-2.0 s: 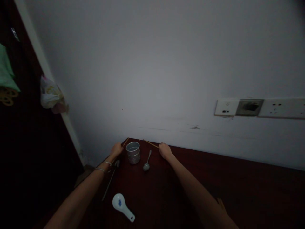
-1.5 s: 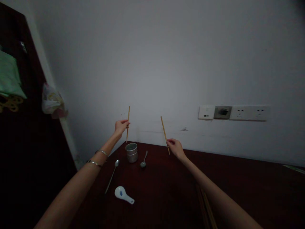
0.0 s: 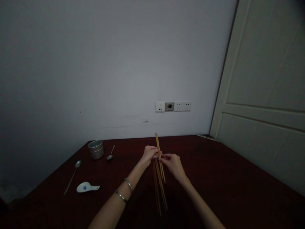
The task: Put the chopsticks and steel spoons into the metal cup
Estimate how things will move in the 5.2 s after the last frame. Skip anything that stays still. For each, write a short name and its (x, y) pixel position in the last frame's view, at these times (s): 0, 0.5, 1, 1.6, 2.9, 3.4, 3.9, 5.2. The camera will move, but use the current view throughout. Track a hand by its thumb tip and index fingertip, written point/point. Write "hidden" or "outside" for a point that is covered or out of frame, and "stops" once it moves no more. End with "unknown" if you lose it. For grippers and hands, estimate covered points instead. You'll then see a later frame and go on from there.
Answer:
light wooden chopstick: (159, 156) (164, 163) (166, 178) stops
light wooden chopstick: (161, 158) (166, 165) (168, 180) stops
long steel spoon: (72, 177) (72, 177) (72, 177) (72, 177) (72, 177) (72, 167) (72, 157) (154, 147)
left hand: (161, 150)/(160, 150) (163, 155)/(164, 157) (156, 168)/(153, 169) (158, 168)/(153, 168) (80, 162)/(76, 167) unknown
right hand: (160, 159)/(160, 158) (165, 164)/(166, 165) (169, 179)/(168, 176) (165, 174)/(168, 172) (124, 162)/(123, 164) (123, 168)/(122, 171) (123, 164)/(121, 165) (163, 148)/(162, 151)

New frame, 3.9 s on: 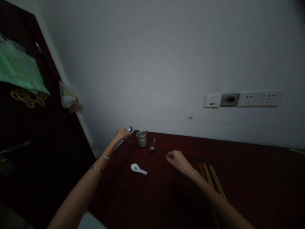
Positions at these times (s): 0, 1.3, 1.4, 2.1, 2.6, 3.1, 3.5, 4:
long steel spoon: (128, 141) (210, 151) (210, 160) (215, 160) (228, 179) (230, 188) stops
left hand: (131, 135)/(129, 137) (210, 154)/(210, 155) (214, 158)/(214, 159) (216, 155)/(215, 158) (207, 157)/(206, 162) (199, 158)/(201, 164) (199, 161)/(201, 168) (178, 147)/(179, 152)
right hand: (168, 158)/(166, 159) (226, 156)/(224, 160) (227, 154)/(227, 160) (215, 163)/(214, 165) (229, 181)/(230, 183) (236, 189)/(231, 185) (232, 191)/(227, 187) (233, 193)/(229, 189)

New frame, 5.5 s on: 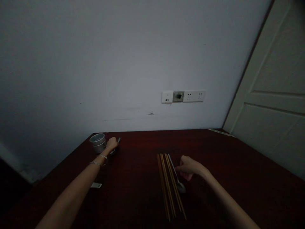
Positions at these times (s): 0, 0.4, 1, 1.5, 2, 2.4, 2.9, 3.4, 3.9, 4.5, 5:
short steel spoon: (116, 145) (138, 137) (177, 150) (179, 163) (179, 167) (180, 168) (180, 171) stops
white ceramic spoon: (95, 185) (95, 185) (95, 185) (95, 185) (95, 185) (95, 185) (95, 185) (94, 187) (113, 170) (179, 154) (185, 157)
left hand: (118, 145)/(117, 143) (139, 134)/(137, 136) (178, 147)/(176, 148) (164, 147)/(163, 152) (161, 152)/(160, 156) (145, 152)/(144, 156) unknown
right hand: (176, 170)/(182, 175) (171, 154)/(174, 160) (176, 149)/(174, 150) (180, 164)/(181, 164) (180, 168)/(181, 166) (180, 167)/(182, 169) (180, 167)/(183, 173) (180, 169)/(181, 174) (176, 162)/(174, 164) (180, 150)/(179, 151) (185, 153)/(185, 156)

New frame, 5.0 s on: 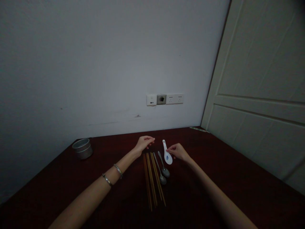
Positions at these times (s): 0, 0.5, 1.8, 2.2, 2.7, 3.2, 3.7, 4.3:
white ceramic spoon: (167, 153) (167, 158) (168, 161) stops
metal cup: (82, 149) (82, 149) (82, 149) (81, 151) (99, 142) (147, 135) (152, 137) hidden
left hand: (155, 139)/(154, 140) (149, 142)/(148, 144) (82, 151)/(70, 154) (89, 149)/(75, 148) (103, 140)/(93, 138) (150, 136)/(144, 131) (155, 139)/(149, 133) unknown
right hand: (167, 150)/(167, 153) (166, 155)/(168, 159) (175, 157)/(174, 159) (175, 157)/(174, 159) (173, 156)/(173, 159) stops

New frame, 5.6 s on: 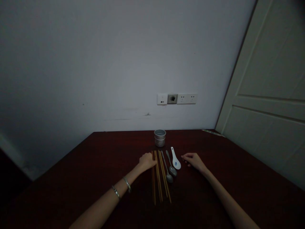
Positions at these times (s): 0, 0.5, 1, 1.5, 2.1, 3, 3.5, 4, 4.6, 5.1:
reddish-brown chopstick pair: (153, 177) (159, 151) (162, 138) (165, 130) (165, 125) (166, 119) (165, 118) (161, 106) (157, 115) (155, 119)
left hand: (156, 162)/(153, 162) (159, 137)/(157, 139) (163, 131)/(161, 133) (164, 127)/(164, 129) (164, 127)/(164, 129) (165, 128)/(164, 129) (164, 125)/(164, 131) (163, 120)/(163, 122) (153, 148)/(150, 154) (155, 154)/(152, 158)
right hand: (181, 156)/(183, 159) (166, 144)/(164, 142) (162, 138)/(159, 140) (164, 136)/(161, 138) (164, 137)/(162, 138) (165, 136)/(162, 137) (162, 139)/(160, 140) (161, 126)/(159, 127) (157, 119)/(158, 120) (157, 126)/(158, 127)

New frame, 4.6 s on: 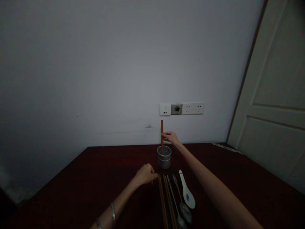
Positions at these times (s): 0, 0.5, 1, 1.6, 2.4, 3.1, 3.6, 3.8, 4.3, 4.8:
reddish-brown chopstick pair: (163, 139) (160, 144) (162, 145) (167, 146) stops
tan wooden chopstick pair: (163, 204) (163, 204) (164, 208) (167, 219) (178, 228) hidden hidden hidden hidden hidden
left hand: (157, 174)/(154, 182) (159, 183)/(157, 188) (165, 183)/(160, 183) (163, 187)/(160, 182) (164, 161)/(159, 163) (173, 162)/(169, 164) (173, 161)/(172, 156) (171, 161)/(171, 157) (178, 169)/(180, 162) (181, 174)/(183, 172)
right hand: (161, 134)/(162, 135) (161, 143)/(161, 143) (161, 144)/(161, 144) (173, 144)/(172, 144) (176, 179)/(171, 169) (170, 183)/(165, 176) (165, 189)/(163, 185) (167, 188)/(164, 175) (174, 157)/(169, 153) (175, 160)/(171, 159)

